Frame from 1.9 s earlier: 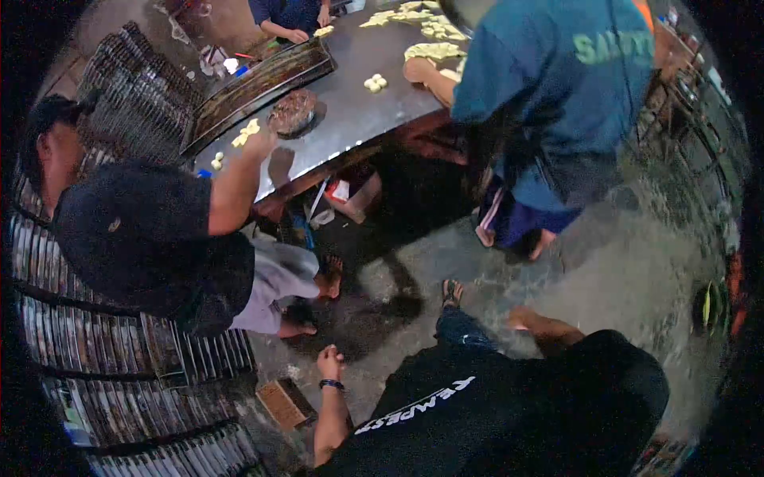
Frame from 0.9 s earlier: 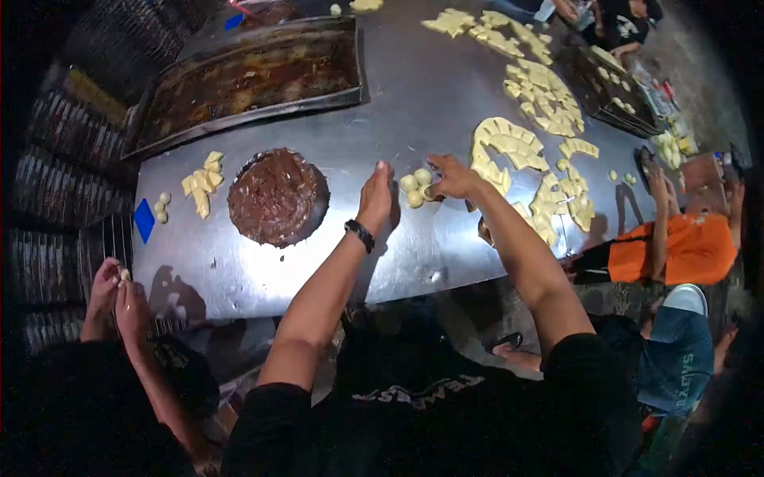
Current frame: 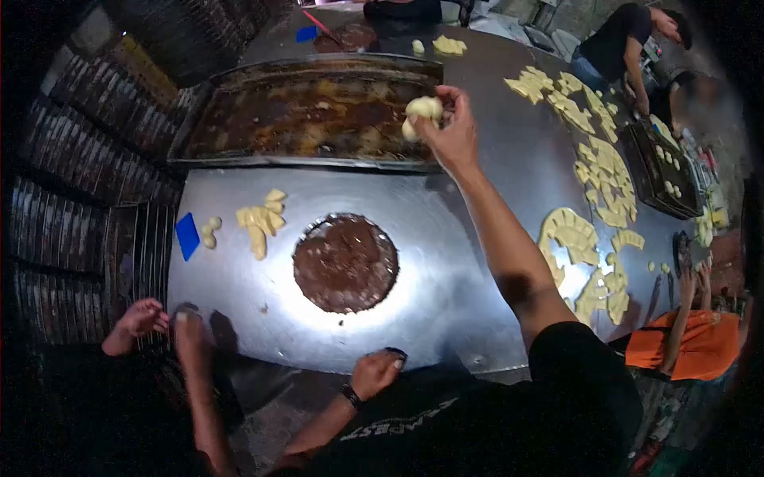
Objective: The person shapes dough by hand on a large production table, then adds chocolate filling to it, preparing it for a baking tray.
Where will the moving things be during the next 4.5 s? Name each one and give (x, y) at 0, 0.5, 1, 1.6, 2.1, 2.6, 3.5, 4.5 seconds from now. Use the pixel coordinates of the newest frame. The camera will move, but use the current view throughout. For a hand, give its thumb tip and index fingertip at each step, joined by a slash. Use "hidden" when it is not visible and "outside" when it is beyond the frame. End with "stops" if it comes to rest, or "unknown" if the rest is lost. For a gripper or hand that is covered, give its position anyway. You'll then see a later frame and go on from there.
cluster of four dough balls: (421, 116) (400, 137) stops
small yellow dough piece: hidden hidden hidden (532, 325) (384, 307) (388, 310) (432, 356) (489, 344)
left hand: (398, 362)/(399, 359) (388, 352)/(390, 352) (553, 334)/(561, 318) (526, 303)/(516, 293) (351, 345)/(354, 334) (327, 381)/(334, 374) (422, 356)/(426, 344) (394, 392)/(400, 376)
right hand: (414, 116)/(433, 93) (434, 270)/(430, 262) (567, 314)/(574, 302) (535, 329)/(531, 302) (400, 308)/(378, 298) (395, 309)/(382, 298) (436, 347)/(427, 340) (497, 289)/(479, 288)

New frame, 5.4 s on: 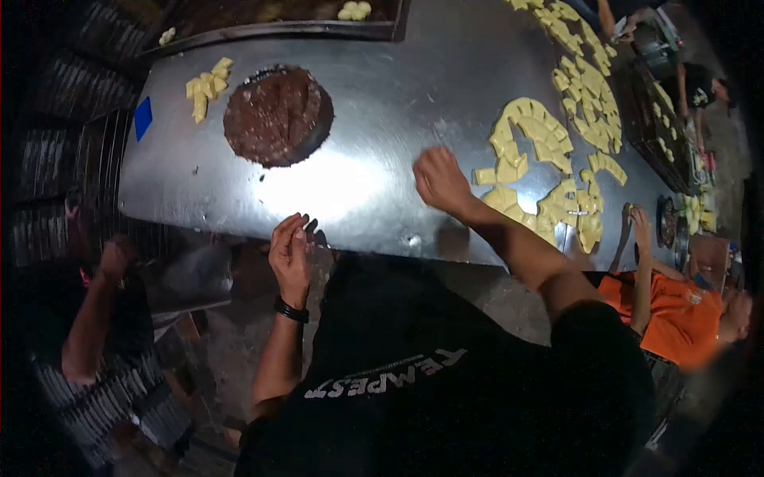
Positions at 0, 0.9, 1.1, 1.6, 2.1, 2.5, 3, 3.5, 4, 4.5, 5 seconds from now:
small yellow dough piece: hidden (369, 83) (366, 109) stops
small yellow dough piece: hidden hidden hidden (433, 180) (330, 220) (279, 141) (344, 192) (393, 218) (391, 180) (402, 174) (416, 169)
left hand: (299, 231)/(305, 220) (295, 201)/(304, 191) (293, 207)/(303, 198) (415, 175)/(402, 155) (288, 196)/(282, 168) (229, 222)/(233, 215) (308, 190)/(338, 183) (379, 227)/(386, 215) (344, 220)/(358, 195) (355, 191)/(381, 179) (309, 270)/(321, 255)
right hand: (420, 177)/(417, 170) (355, 78)/(369, 65) (402, 136)/(415, 108) (431, 195)/(431, 172) (331, 220)/(313, 204) (290, 140)/(270, 133) (365, 195)/(334, 165) (405, 216)/(392, 199) (400, 180)/(401, 165) (411, 190)/(403, 174) (407, 205)/(398, 202)

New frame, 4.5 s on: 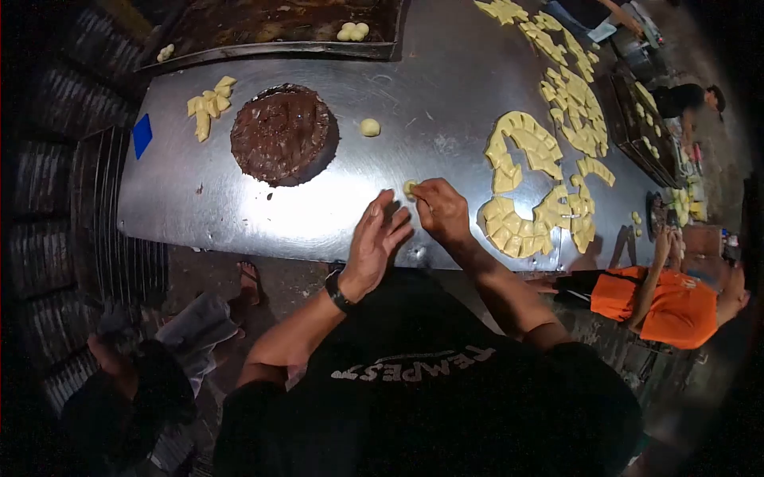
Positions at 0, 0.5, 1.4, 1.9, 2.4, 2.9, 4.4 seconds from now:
small yellow dough piece: (409, 188) (422, 185) (442, 181) (396, 177) (369, 225) (302, 255) (390, 337)
left hand: (370, 206)/(391, 194) (327, 284)/(336, 269) (328, 184)/(342, 186) (390, 172)/(386, 158) (363, 230)/(364, 218) (276, 257)/(282, 247) (409, 342)/(411, 335)
right hand: (418, 203)/(411, 189) (413, 218)/(404, 216) (437, 165)/(441, 165) (404, 145)/(395, 155) (491, 139)/(433, 154) (452, 160)/(389, 151) (521, 274)/(555, 283)

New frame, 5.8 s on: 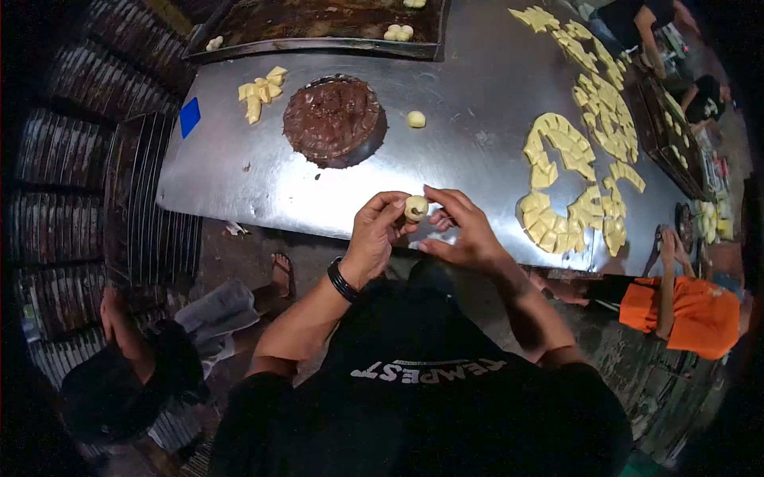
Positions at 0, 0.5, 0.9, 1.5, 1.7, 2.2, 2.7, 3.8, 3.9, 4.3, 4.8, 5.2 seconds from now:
small yellow dough piece: (415, 207) (437, 202) (276, 190) (273, 196) stops
small yellow dough piece: hidden hidden hidden hidden (546, 203) (556, 173) (474, 234) (367, 158) (395, 172) (437, 219) (377, 184) (410, 179)
left hand: (398, 199)/(407, 195) (407, 209)/(417, 203) (256, 236)/(262, 229) (313, 220)/(320, 240) (386, 216)/(394, 223) (512, 205)/(509, 195) (475, 190)/(459, 156) (303, 169)/(330, 160) (356, 164)/(386, 160) (422, 219)/(427, 212) (372, 201)/(380, 187) (367, 210)/(377, 201)
right hand: (424, 245)/(426, 192) (442, 213)/(433, 190) (255, 206)/(245, 176) (539, 187)/(531, 182) (547, 204)/(552, 201) (557, 181)/(556, 163) (486, 227)/(454, 201) (384, 148)/(358, 134) (414, 172)/(387, 150) (453, 219)/(440, 211) (391, 190)/(385, 178) (450, 194)/(446, 189)

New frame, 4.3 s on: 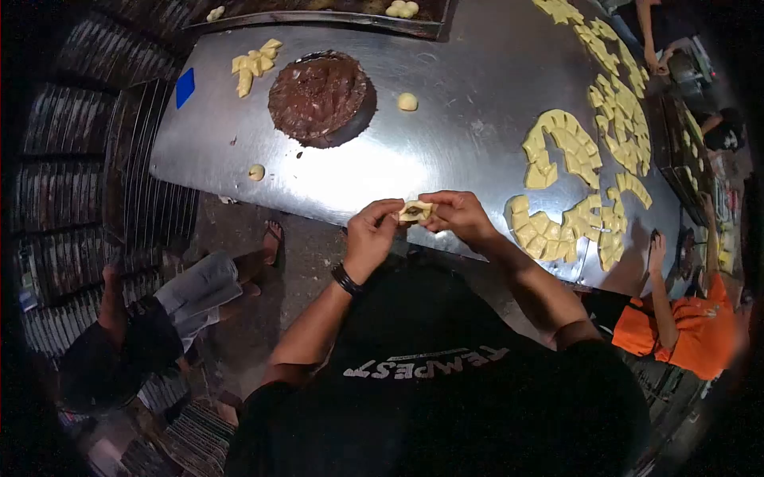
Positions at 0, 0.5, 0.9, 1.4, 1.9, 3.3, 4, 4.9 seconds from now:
small yellow dough piece: (414, 211) (352, 170) (388, 167) (428, 165) (460, 164) (422, 104) stops
small yellow dough piece: hidden hidden hidden hidden hidden (517, 198) (311, 136) (410, 195)
left hand: (395, 211)/(402, 204) (340, 190)/(351, 175) (336, 198)/(349, 188) (339, 219)/(349, 206) (317, 178)/(331, 170) (506, 182)/(495, 158) (279, 175)/(288, 166) (388, 192)/(400, 189)
right hand: (431, 213)/(419, 202) (365, 178)/(359, 165) (431, 186)/(429, 180) (428, 142)/(429, 138) (448, 155)/(456, 150) (523, 199)/(531, 185) (314, 145)/(301, 128) (428, 202)/(411, 175)

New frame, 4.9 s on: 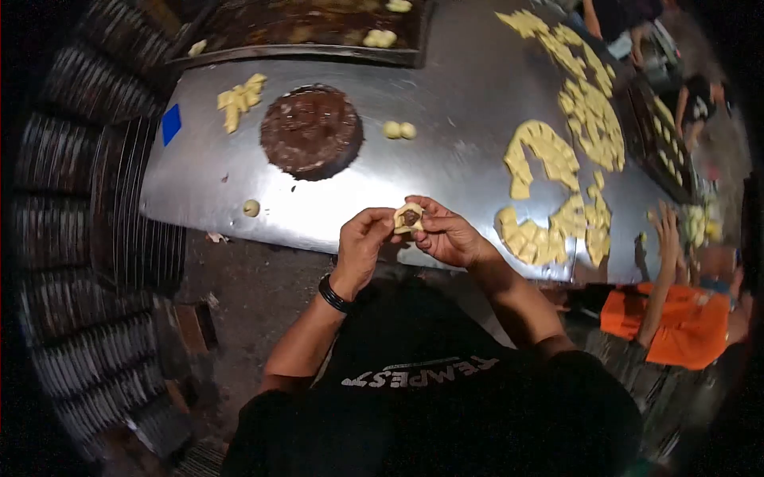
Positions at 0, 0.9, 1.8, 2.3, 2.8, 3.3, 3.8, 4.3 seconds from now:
small yellow dough piece: (408, 218) (424, 196) (436, 177) (443, 167) (394, 117) stops
small yellow dough piece: hidden hidden hidden hidden hidden (531, 174) (437, 244) (292, 158)
left hand: (389, 217)/(398, 213) (367, 223)/(377, 211) (357, 257)/(365, 245) (315, 189)/(334, 184) (327, 211)/(344, 205) (473, 238)/(480, 232) (413, 193)/(410, 186) (251, 217)/(258, 212)
right hand: (426, 222)/(407, 199) (421, 213)/(414, 202) (433, 201)/(432, 200) (430, 152)/(435, 153) (468, 126)/(467, 119) (533, 180)/(538, 170) (438, 234)/(426, 199) (298, 157)/(281, 150)

